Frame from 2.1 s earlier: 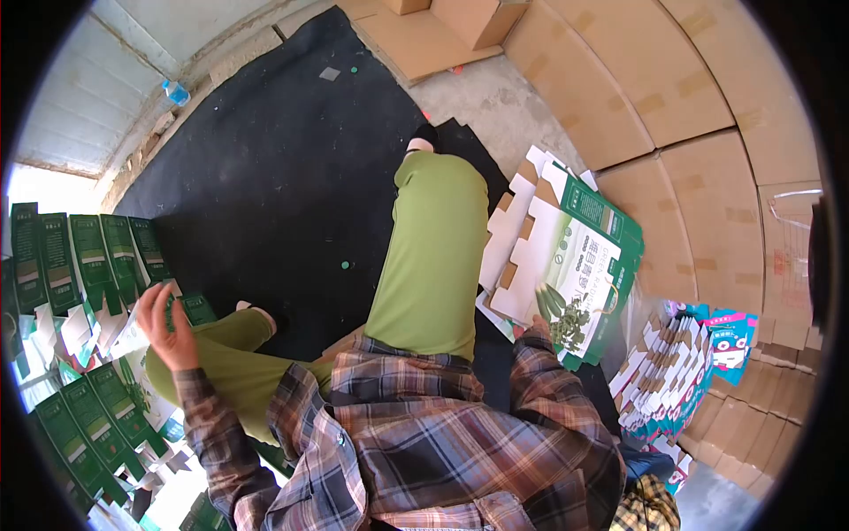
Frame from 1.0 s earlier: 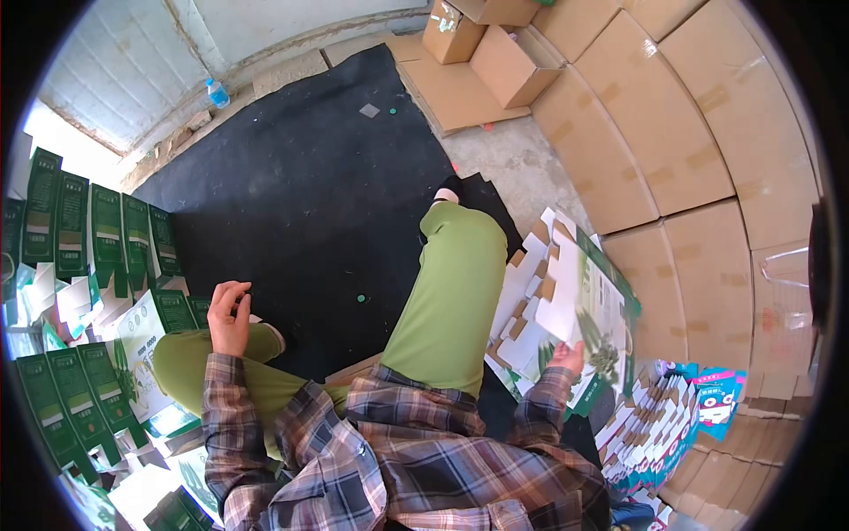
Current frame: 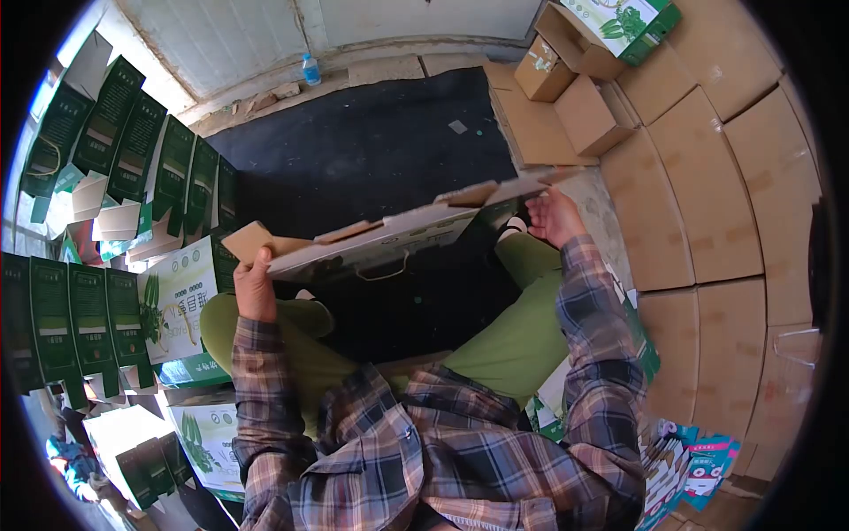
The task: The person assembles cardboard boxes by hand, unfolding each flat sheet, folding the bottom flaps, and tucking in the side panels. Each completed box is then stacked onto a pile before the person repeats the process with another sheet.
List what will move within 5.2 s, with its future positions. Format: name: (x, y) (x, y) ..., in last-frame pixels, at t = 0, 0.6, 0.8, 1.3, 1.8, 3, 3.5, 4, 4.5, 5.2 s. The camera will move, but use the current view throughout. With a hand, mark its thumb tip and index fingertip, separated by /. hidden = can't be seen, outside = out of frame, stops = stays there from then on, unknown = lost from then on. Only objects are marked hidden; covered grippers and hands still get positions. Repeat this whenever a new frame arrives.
green and white radish carton: (405, 236) (405, 241) (388, 241) (383, 233) (402, 246) (388, 241) (390, 241) (403, 278) (402, 234) (402, 229)
left hand: (264, 248)/(266, 240) (309, 270)/(306, 256) (284, 258)/(282, 249) (253, 245)/(223, 230) (325, 251)/(328, 245) (334, 265)/(322, 238) (363, 290)/(353, 259) (278, 246)/(280, 244) (305, 259)/(296, 241) (308, 241)/(314, 243)
right hand: (547, 182)/(529, 199) (480, 195)/(524, 161) (501, 200)/(526, 158) (504, 229)/(508, 184) (511, 239)/(515, 202) (466, 241)/(470, 208) (456, 266)/(454, 233) (502, 207)/(500, 215) (505, 202)/(492, 213) (493, 218)/(487, 222)

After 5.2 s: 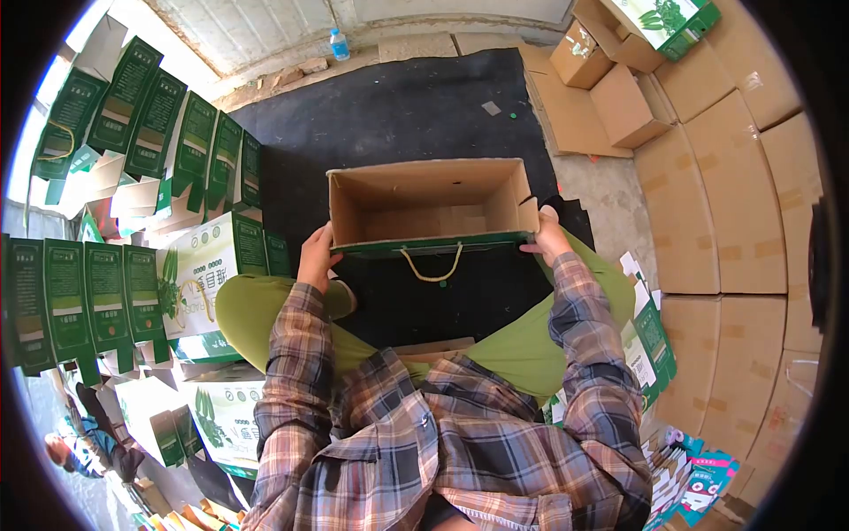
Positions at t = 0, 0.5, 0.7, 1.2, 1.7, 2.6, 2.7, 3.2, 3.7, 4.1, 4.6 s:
green and white radish carton: (431, 212) (429, 200) (427, 203) (430, 207) (426, 205) (427, 204) (431, 200) (407, 154) (145, 230) (193, 278) (183, 276)
left hand: (332, 220)/(338, 222) (341, 220)/(328, 197) (342, 228)/(334, 186) (360, 226)/(354, 191) (358, 202)/(353, 197) (384, 240)/(381, 193) (388, 241)/(385, 195) (369, 215)/(334, 175) (128, 329)/(127, 307) (180, 337)/(184, 322) (173, 327)/(178, 311)
right hand: (526, 206)/(518, 209) (516, 198)/(518, 193) (512, 208)/(518, 187) (504, 198)/(514, 175) (501, 183)/(506, 174) (482, 233)/(475, 185) (480, 233)/(473, 184) (536, 172)/(544, 134) (619, 187)/(619, 172) (626, 240)/(627, 231) (591, 300)/(594, 295)

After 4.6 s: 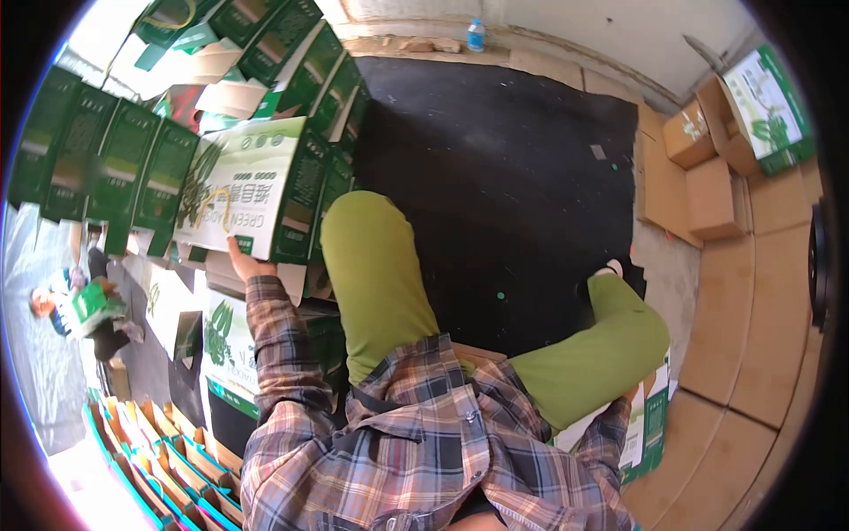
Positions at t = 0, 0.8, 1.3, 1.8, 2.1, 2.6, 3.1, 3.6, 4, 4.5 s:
green and white radish carton: (252, 190) (274, 165) (252, 187) stops
green and white radish carton: (637, 425) (612, 438) (614, 437) (643, 432) (695, 365) (632, 252) (565, 229) (575, 232) (581, 221) (564, 216)
left hand: (230, 233)/(241, 219) (281, 177)/(271, 158) (454, 208)/(465, 196) (466, 212)/(477, 203) (465, 206)/(474, 193) (445, 181)/(441, 145) (432, 180)/(439, 169) (443, 215)/(447, 201) (420, 188)/(416, 173) (400, 171)/(380, 142)
right hand: (622, 364)/(626, 361) (558, 431)/(554, 433) (572, 438)/(567, 428) (626, 440)/(621, 433) (673, 425)/(671, 413) (701, 309)/(684, 296) (664, 237)/(654, 245) (626, 224)/(673, 213) (647, 252)/(671, 220) (631, 272)/(648, 236)

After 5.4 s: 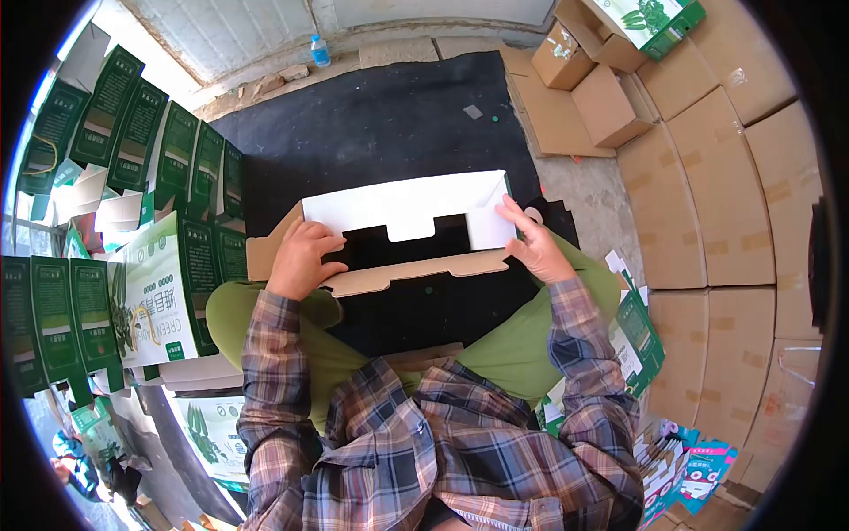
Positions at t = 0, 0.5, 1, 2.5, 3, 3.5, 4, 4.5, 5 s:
green and white radish carton: (409, 232) (402, 229) (404, 224) (418, 202) (420, 227) (428, 225) (425, 226) stops
left hand: (339, 260)/(340, 239) (283, 262)/(271, 222) (346, 238)/(341, 212) (279, 219)/(303, 210) (320, 234)/(331, 237) (349, 240)/(339, 207) (358, 239)/(348, 212) (381, 262)/(380, 221) (386, 266)/(383, 219)
right hand: (507, 236)/(500, 204) (496, 231)/(490, 214) (482, 235)/(482, 202) (541, 185)/(521, 196) (515, 225)/(508, 222) (516, 210)/(512, 206) (511, 193)/(503, 198) (486, 258)/(478, 215) (483, 260)/(475, 211)

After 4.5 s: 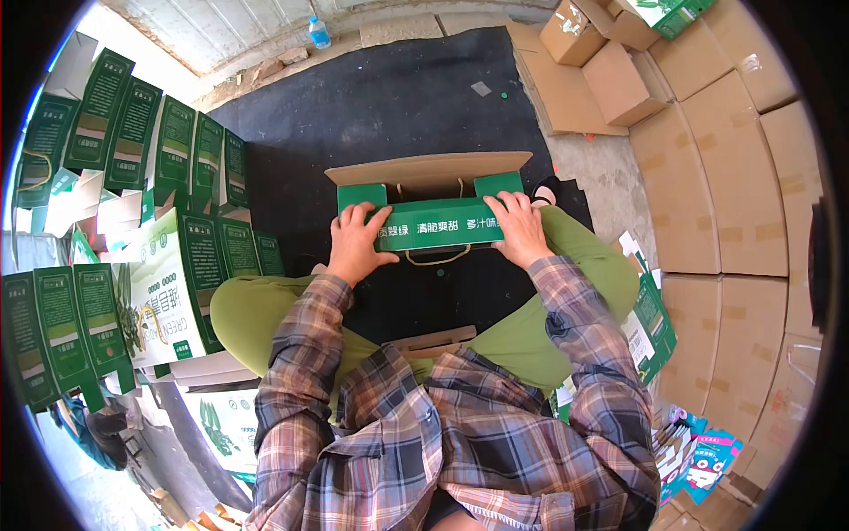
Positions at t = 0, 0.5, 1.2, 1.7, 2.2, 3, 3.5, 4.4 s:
green and white radish carton: (431, 210) (427, 209) (366, 185) (144, 404) (246, 456) (235, 455) hidden hidden
green and white radish carton: (646, 329) (646, 329) (646, 329) (646, 329) (646, 329) (646, 329) (607, 349) (633, 345)
left hand: (389, 248)/(387, 206) (394, 252)/(390, 204) (387, 230)/(346, 189) (175, 528)/(160, 499) (256, 507)/(254, 491) (212, 490)/(198, 493) (360, 268)/(368, 250) (377, 279)/(384, 265)
right hand: (498, 241)/(489, 196) (495, 243)/(487, 192) (562, 162)/(576, 129) (581, 149)/(577, 133) (575, 151)/(571, 139) (630, 196)/(629, 187) (559, 370)/(556, 371) (616, 366)/(607, 362)

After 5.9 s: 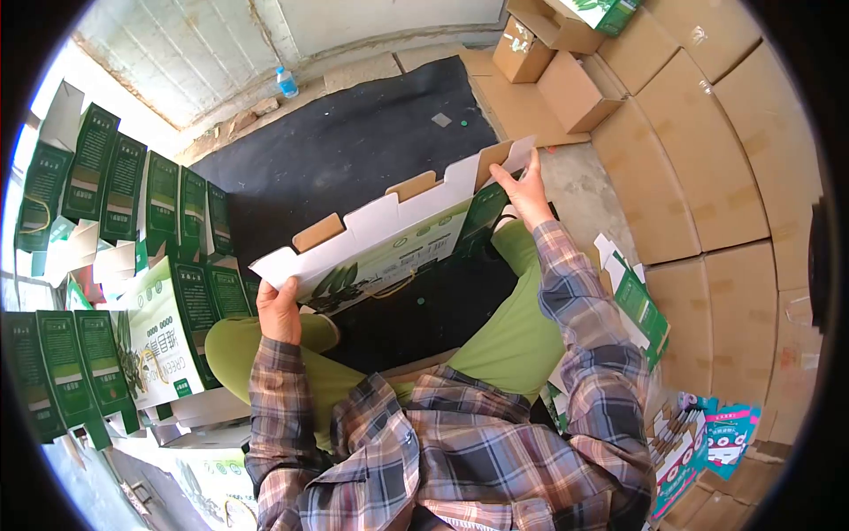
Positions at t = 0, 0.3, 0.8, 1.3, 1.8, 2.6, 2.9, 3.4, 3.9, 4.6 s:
green and white radish carton: (398, 246) (392, 247) (375, 234) (371, 236) (366, 241) (383, 252) (398, 265) (397, 259) (385, 231) (378, 245)
left hand: (291, 277)/(283, 260) (295, 285)/(289, 268) (291, 280)/(276, 257) (311, 266)/(271, 242) (314, 274)/(302, 250) (337, 264)/(311, 226) (309, 249)/(302, 243) (303, 274)/(293, 260) (294, 267)/(305, 264) (302, 265)/(287, 228)
right hand: (493, 163)/(532, 146) (489, 166)/(536, 144) (492, 188)/(483, 147) (489, 183)/(482, 137) (435, 206)/(432, 158) (438, 231)/(442, 188) (455, 206)/(461, 190) (483, 196)/(476, 211) (484, 215)/(477, 215) (472, 209)/(477, 191)

